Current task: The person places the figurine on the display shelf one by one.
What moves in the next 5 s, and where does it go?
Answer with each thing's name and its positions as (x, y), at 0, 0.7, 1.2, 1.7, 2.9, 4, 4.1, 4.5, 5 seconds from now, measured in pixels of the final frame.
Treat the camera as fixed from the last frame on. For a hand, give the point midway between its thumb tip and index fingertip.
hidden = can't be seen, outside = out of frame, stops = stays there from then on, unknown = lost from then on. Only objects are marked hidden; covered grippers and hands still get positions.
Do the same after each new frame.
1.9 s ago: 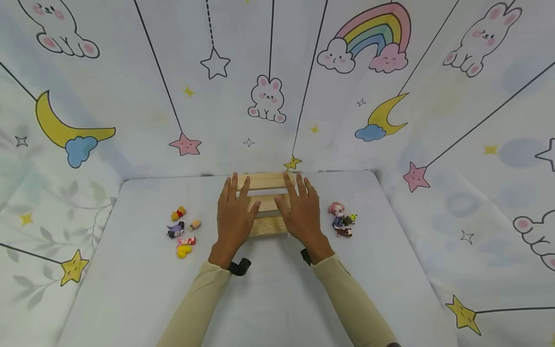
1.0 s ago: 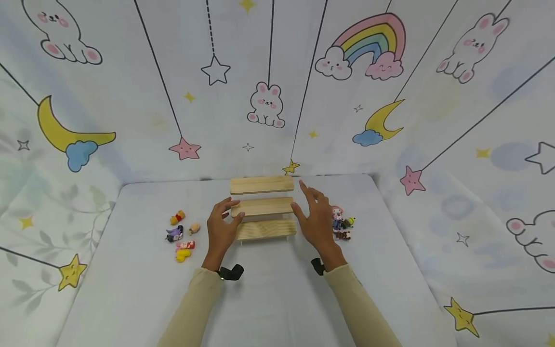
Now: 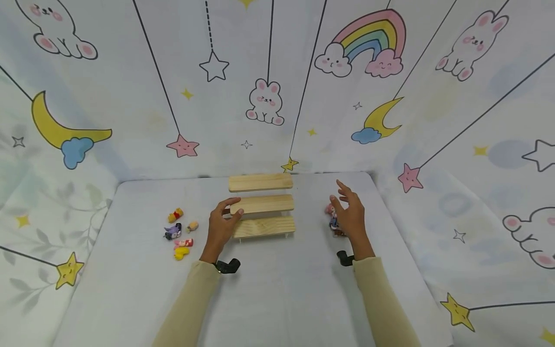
pink figurine with green and white hat: (330, 209) (330, 209) (330, 209) (331, 209) (315, 180) (286, 173) stops
right hand: (336, 189) (339, 196) (338, 201) (333, 206) (317, 178) (289, 171) (287, 171) (284, 173) (283, 174)

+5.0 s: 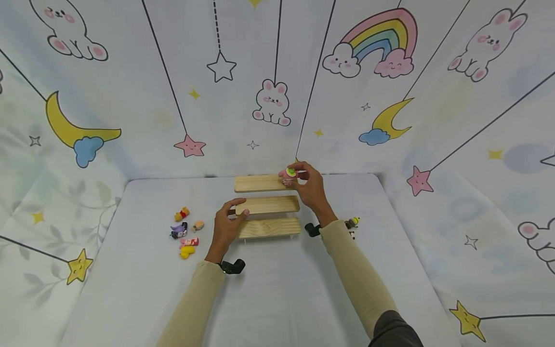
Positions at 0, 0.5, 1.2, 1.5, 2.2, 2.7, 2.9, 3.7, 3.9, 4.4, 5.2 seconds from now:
dark blue figurine: (341, 226) (341, 226) (341, 226) (341, 226) (341, 226) (341, 226) (341, 226) (341, 225) (341, 225) (341, 225) (336, 210)
right hand: (289, 175) (292, 174) (322, 176) (332, 181) (341, 192) (343, 202) (341, 209) (341, 223) (341, 225) (341, 227) (337, 210)

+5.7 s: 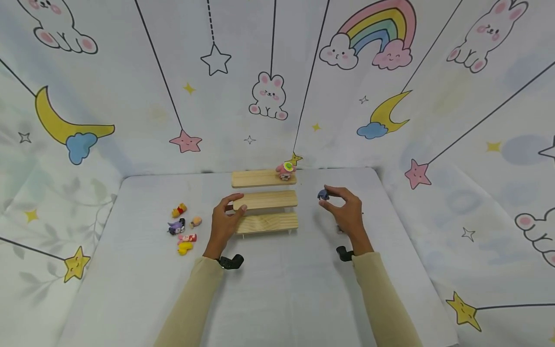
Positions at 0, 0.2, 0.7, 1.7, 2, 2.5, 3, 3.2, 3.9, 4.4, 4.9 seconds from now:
dark blue figurine: (323, 195) (319, 194) (302, 193) (291, 196) stops
right hand: (325, 195) (321, 194) (303, 194) (290, 196) (290, 196) (290, 197) (290, 196) (292, 196) (321, 198) (344, 204) (358, 210)

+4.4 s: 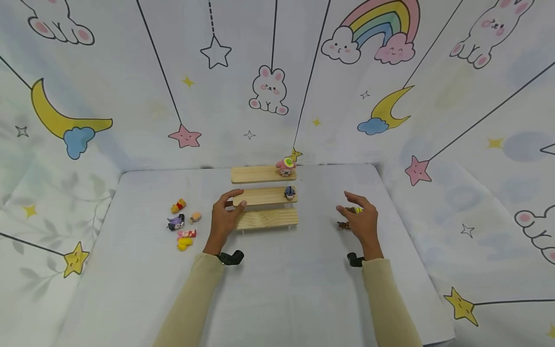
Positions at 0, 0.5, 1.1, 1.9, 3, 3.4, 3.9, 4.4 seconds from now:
right hand: (344, 201) (358, 207) (358, 211) (358, 208) (349, 208) (352, 208) (355, 207) (351, 210)

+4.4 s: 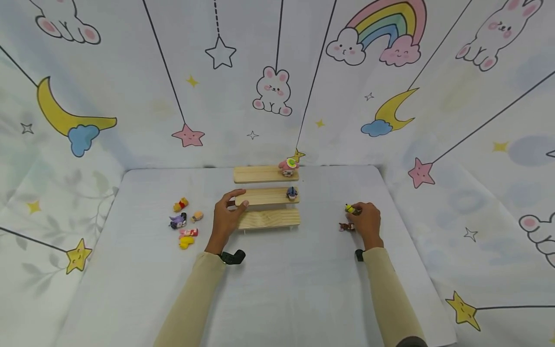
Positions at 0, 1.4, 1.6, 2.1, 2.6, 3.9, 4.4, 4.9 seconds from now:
yellow and olive green figurine: (351, 209) (342, 184) (337, 180) (323, 172) (308, 167) (272, 163) (269, 167) (268, 170)
right hand: (353, 211) (342, 184) (338, 180) (324, 170) (310, 165) (273, 160) (269, 164) (268, 167)

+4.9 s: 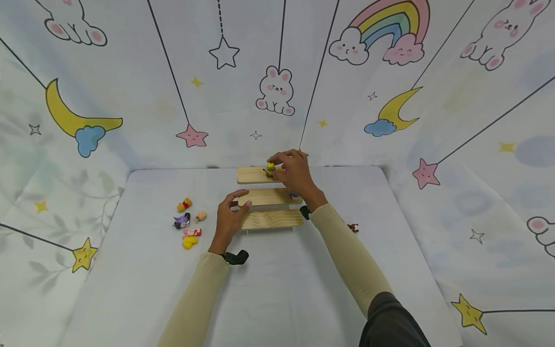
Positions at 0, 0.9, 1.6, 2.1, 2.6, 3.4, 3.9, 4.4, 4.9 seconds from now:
dark brown figurine: (354, 227) (354, 227) (354, 227) (354, 227) (354, 227) (354, 227) (352, 227) (353, 221) (346, 210)
right hand: (271, 166) (271, 165) (301, 163) (329, 174) (352, 192) (358, 223) (355, 229) (353, 224) (345, 214)

